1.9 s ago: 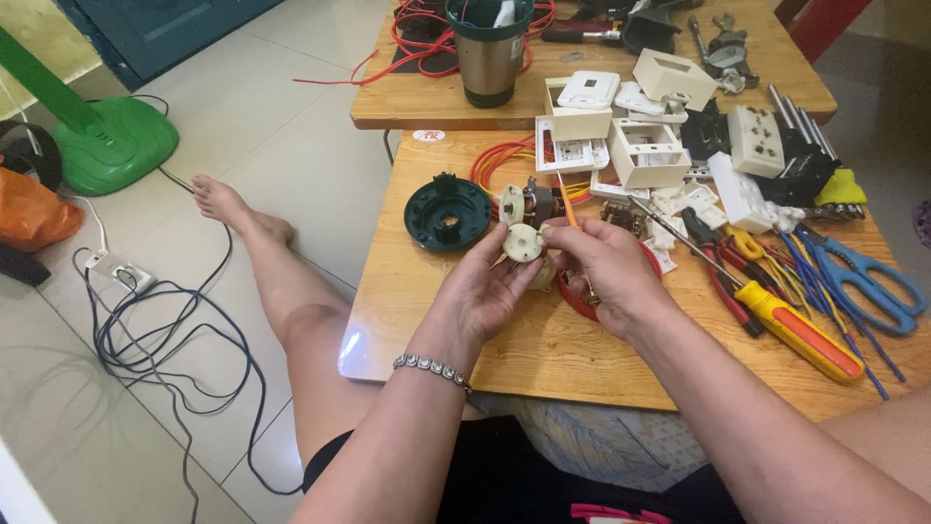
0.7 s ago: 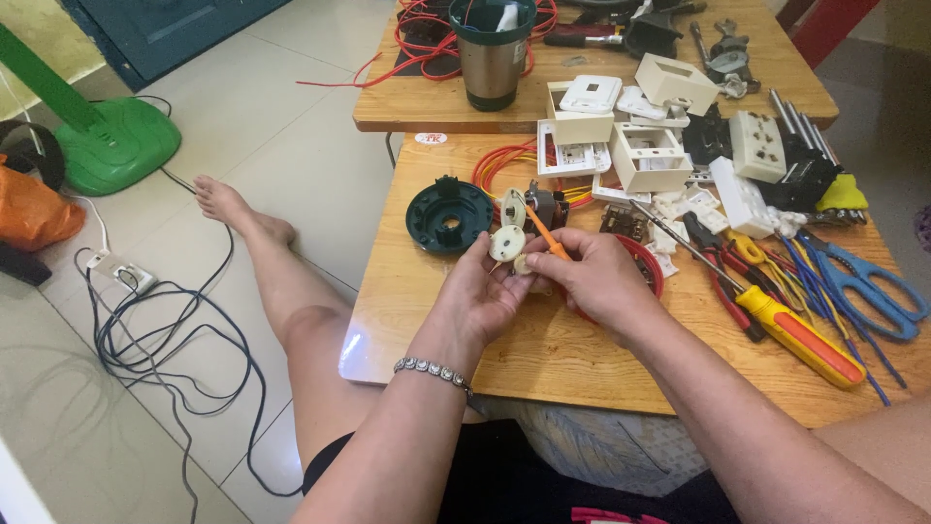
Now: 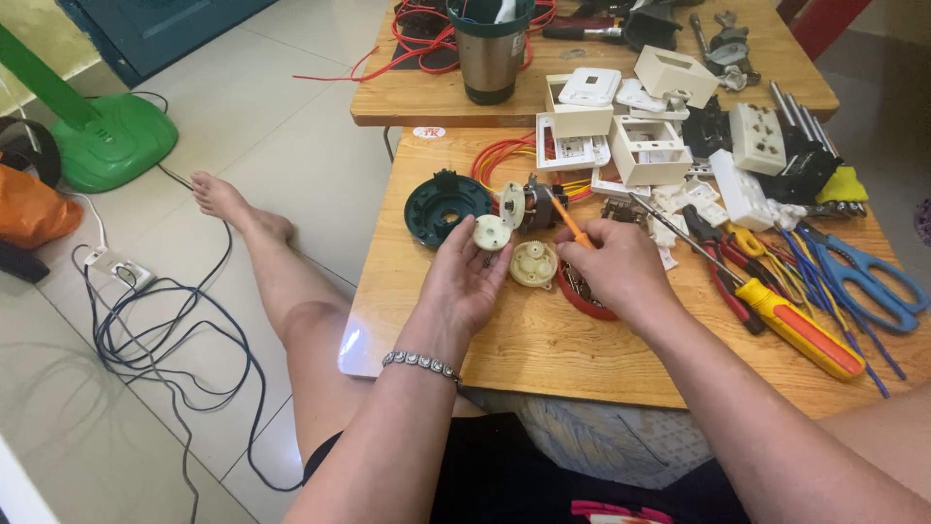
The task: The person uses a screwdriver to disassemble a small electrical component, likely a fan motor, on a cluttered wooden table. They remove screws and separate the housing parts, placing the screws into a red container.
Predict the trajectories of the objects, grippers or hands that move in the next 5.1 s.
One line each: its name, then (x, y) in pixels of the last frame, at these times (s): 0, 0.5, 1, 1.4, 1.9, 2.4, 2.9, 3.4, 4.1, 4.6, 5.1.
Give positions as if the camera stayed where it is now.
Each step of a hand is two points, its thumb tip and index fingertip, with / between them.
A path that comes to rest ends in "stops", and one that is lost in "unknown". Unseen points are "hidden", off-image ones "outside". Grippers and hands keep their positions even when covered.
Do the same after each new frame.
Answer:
small orange screwdriver: (576, 231) (546, 241) (562, 237) (573, 227) (568, 233) (547, 238) (553, 238) (546, 237) (537, 236) (549, 232) (553, 232)
small white plastic disc: (492, 231) (492, 245) (492, 244) (520, 234) (481, 258) (504, 255) (520, 259) (513, 254) (502, 244) (515, 251) (486, 254)
left hand: (464, 215)/(483, 226) (470, 227)/(486, 237) (471, 228)/(485, 236) (500, 209)/(510, 221) (466, 231)/(464, 249) (489, 224)/(489, 244) (451, 204)/(481, 211) (455, 198)/(518, 195) (443, 194)/(475, 156) (521, 285)/(505, 210) (494, 276)/(482, 234)
right hand: (564, 252)/(564, 242) (550, 277)/(539, 248) (556, 265)/(543, 251) (561, 245)/(557, 237) (564, 259)/(558, 248) (521, 260)/(526, 246) (526, 267)/(529, 248) (513, 256)/(519, 245) (507, 255)/(510, 236) (529, 260)/(527, 241) (536, 255)/(535, 236)

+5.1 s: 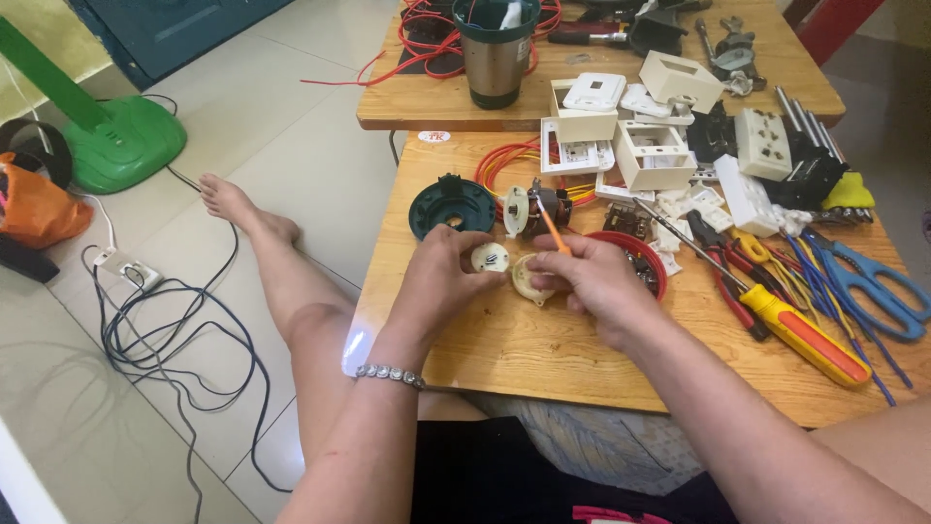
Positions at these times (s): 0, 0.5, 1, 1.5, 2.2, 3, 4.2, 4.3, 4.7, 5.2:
small orange screwdriver: (557, 237) (588, 229) (619, 220) (695, 262) (659, 256) stops
small white plastic disc: (490, 259) (492, 255) (503, 245) (498, 247) (492, 249) (492, 249) (490, 222) (488, 218) stops
cream round gear housing: (532, 278) (532, 278) (532, 278) (556, 270) (505, 294) (474, 272) (476, 237) stops
dark green round plastic cover: (451, 213) (451, 213) (451, 213) (451, 213) (451, 213) (451, 213) (446, 185) stops
left hand: (498, 281)/(487, 239) (499, 280)/(482, 236) (518, 249)/(499, 195) (571, 305)/(541, 236) (510, 318)/(498, 267) (498, 287)/(466, 219) (493, 234)/(481, 207) (492, 232)/(480, 203) (498, 237)/(480, 199) (486, 248)/(471, 210)
right hand: (541, 261)/(539, 242) (566, 247)/(564, 233) (598, 239)/(601, 228) (687, 286)/(693, 282) (657, 283)/(651, 281) stops

